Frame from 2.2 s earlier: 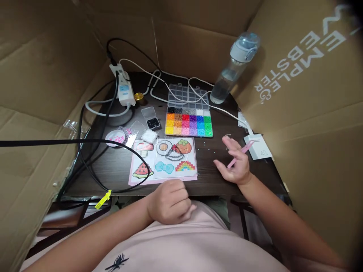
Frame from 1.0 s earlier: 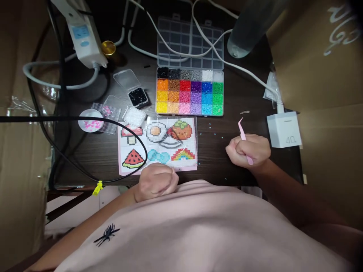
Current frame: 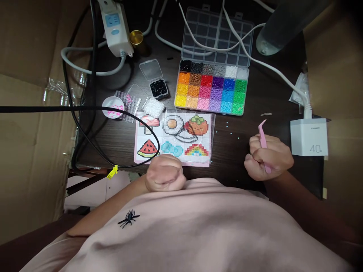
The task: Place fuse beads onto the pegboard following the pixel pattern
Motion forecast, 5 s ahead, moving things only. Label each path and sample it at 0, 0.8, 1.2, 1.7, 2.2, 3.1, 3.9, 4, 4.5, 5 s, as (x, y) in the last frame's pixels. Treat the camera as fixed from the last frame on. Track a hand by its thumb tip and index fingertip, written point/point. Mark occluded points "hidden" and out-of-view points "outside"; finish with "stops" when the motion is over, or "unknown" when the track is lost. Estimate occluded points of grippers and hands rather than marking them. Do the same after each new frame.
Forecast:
pink tweezers: (264, 147) (260, 176) (248, 143) (252, 129) (242, 140) (250, 140) (205, 167) (206, 167) (224, 166) (236, 142)
right hand: (245, 154)/(266, 164) (221, 192)/(231, 171) (210, 162)/(223, 133) (213, 144)/(236, 113) (197, 156)/(225, 124) (209, 147)/(237, 120) (198, 177)/(187, 174) (200, 176)/(190, 173) (222, 172)/(208, 168) (224, 152)/(217, 145)

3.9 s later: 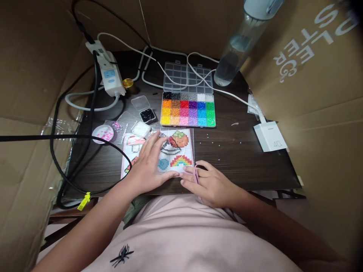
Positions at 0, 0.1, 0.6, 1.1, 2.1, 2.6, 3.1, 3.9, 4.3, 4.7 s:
pink tweezers: (197, 176) (197, 176) (214, 173) (219, 150) (266, 131) (253, 95) (232, 111) (219, 110) (214, 98) (196, 100)
left hand: (177, 171)/(168, 138) (176, 170)/(168, 139) (176, 169)/(169, 141) (175, 168)/(168, 141) (181, 179)/(181, 158) (222, 197)/(215, 199) (181, 183)/(183, 177) (189, 179)/(188, 177) (191, 176)/(197, 173) (193, 174)/(190, 182)
right hand: (192, 188)/(182, 186) (194, 185)/(185, 185) (214, 179)/(201, 177) (212, 160)/(204, 155) (276, 138)/(267, 126) (281, 79)/(242, 85) (251, 97)/(225, 104) (227, 99)/(211, 105) (210, 93)/(207, 92) (191, 99)/(187, 98)

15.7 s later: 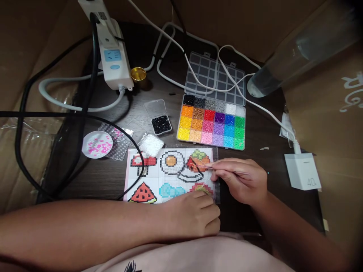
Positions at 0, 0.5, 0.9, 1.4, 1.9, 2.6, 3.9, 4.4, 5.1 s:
pink tweezers: (228, 171) (225, 168) (222, 167) (221, 167) (221, 166) (220, 162) (219, 164) (220, 164) (243, 159)
left hand: (218, 218)/(209, 221) (218, 219)/(209, 222) (219, 219)/(210, 222) (219, 219)/(210, 223) (219, 220)/(210, 222) (219, 219)/(211, 223) (220, 221)/(211, 222) (219, 219)/(210, 223) (223, 222)/(220, 225)
right hand: (217, 171)/(209, 168) (214, 169)/(206, 166) (212, 167)/(204, 164) (213, 167)/(203, 163) (212, 166)/(203, 164) (211, 162)/(204, 161) (210, 163)/(203, 161) (212, 163)/(204, 162) (255, 150)/(241, 153)

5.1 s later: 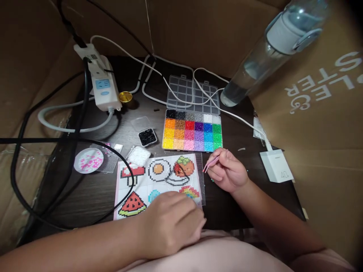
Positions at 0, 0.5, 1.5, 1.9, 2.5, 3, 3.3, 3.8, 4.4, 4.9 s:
pink tweezers: (214, 161) (210, 165) (247, 119) (255, 134) (253, 134) (253, 134) (254, 135) (253, 135) (256, 135) (257, 135)
left hand: (202, 218)/(201, 222) (191, 178)/(195, 175) (230, 147)/(228, 163) (225, 141)/(216, 145) (223, 147)/(217, 140) (221, 141)/(213, 146) (212, 113)/(201, 122) (224, 133)/(222, 145) (229, 138)/(220, 135) (228, 139)/(219, 137)
right hand: (219, 152)/(214, 156) (217, 155)/(210, 160) (259, 113)/(255, 117) (263, 129)/(262, 132) (257, 130)/(260, 131) (257, 128)/(257, 132) (259, 128)/(259, 132) (259, 127)/(258, 132) (261, 128)/(262, 132) (262, 129)/(264, 132)

